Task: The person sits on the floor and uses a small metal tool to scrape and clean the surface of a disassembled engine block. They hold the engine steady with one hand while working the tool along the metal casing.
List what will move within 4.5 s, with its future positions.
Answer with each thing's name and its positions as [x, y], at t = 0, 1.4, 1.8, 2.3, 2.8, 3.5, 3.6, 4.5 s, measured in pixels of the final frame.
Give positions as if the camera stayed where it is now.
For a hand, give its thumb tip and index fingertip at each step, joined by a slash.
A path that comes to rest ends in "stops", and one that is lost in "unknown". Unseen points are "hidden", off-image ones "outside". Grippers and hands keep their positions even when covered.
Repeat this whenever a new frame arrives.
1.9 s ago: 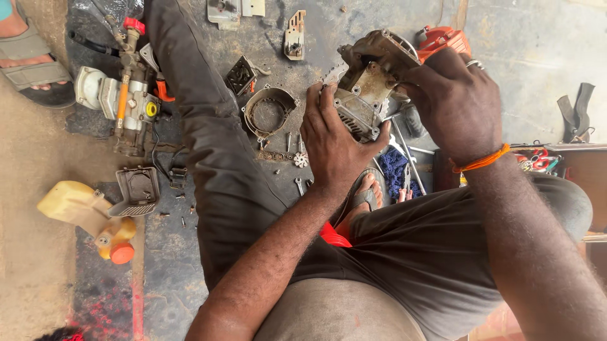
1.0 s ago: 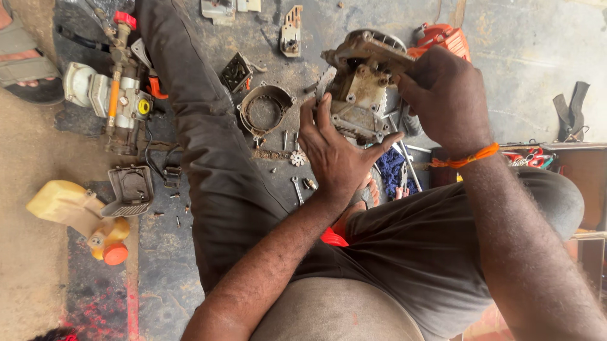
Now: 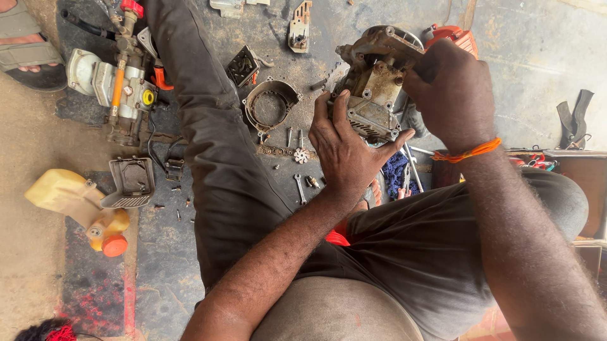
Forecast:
thin metal hex key: hidden [398, 94] [404, 95] [428, 77] hidden hidden hidden [403, 56]
left hand: [411, 136]/[344, 93] [403, 137]/[338, 90] [397, 132]/[335, 88] [394, 134]/[335, 86] [398, 131]/[334, 85] [403, 132]/[344, 84] stops
right hand: [405, 70]/[422, 69] [384, 124]/[447, 51] [398, 126]/[435, 48] [428, 90]/[432, 50] [423, 70]/[417, 74] [428, 84]/[427, 75] [431, 80]/[427, 76] [415, 74]/[424, 69]

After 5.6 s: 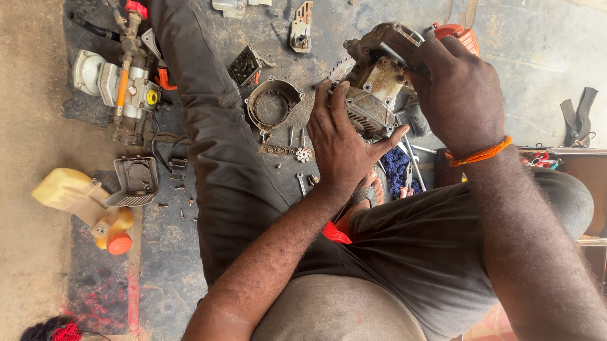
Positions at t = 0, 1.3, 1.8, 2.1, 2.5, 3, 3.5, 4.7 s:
thin metal hex key: [396, 55] [394, 57] [391, 73] [390, 73] [395, 80] [402, 88] [408, 95] [435, 71]
left hand: [405, 132]/[344, 85] [404, 131]/[343, 82] [402, 132]/[345, 79] [402, 131]/[344, 79] [394, 136]/[338, 81] [402, 140]/[348, 85] [394, 129]/[338, 80] [398, 127]/[339, 76]
right hand: [411, 74]/[420, 65] [407, 72]/[410, 60] [403, 75]/[408, 70] [415, 69]/[407, 52] [363, 103]/[372, 77] [373, 114]/[392, 106] [401, 130]/[441, 55] [432, 65]/[427, 75]

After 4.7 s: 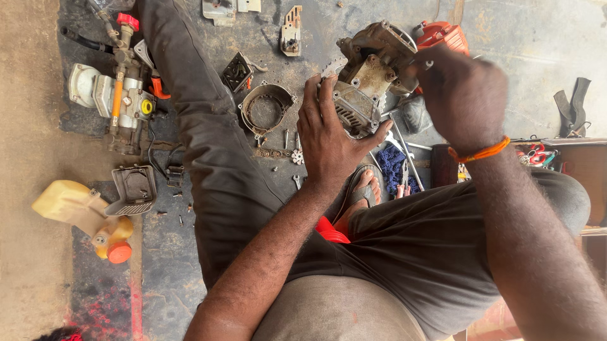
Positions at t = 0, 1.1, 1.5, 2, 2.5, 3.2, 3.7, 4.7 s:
thin metal hex key: [423, 67] [392, 48] [388, 46] [388, 45] [381, 50] [384, 43] [388, 42] [397, 54]
right hand: [420, 62]/[415, 72] [402, 63]/[406, 54] [397, 60]/[401, 53] [400, 62]/[403, 57] [397, 65]/[403, 59] [399, 60]/[404, 55] [399, 61]/[409, 57] [399, 62]/[400, 55]

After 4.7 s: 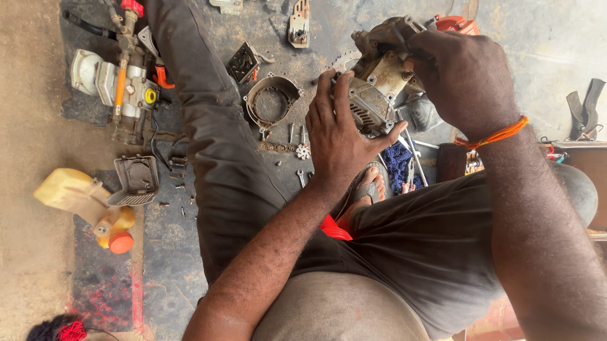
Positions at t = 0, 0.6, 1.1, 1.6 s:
thin metal hex key: [410, 49] [399, 45] [386, 38] hidden
right hand: [412, 58]/[413, 51] [416, 62]/[418, 54] [401, 54]/[395, 36] [370, 93]/[389, 89]

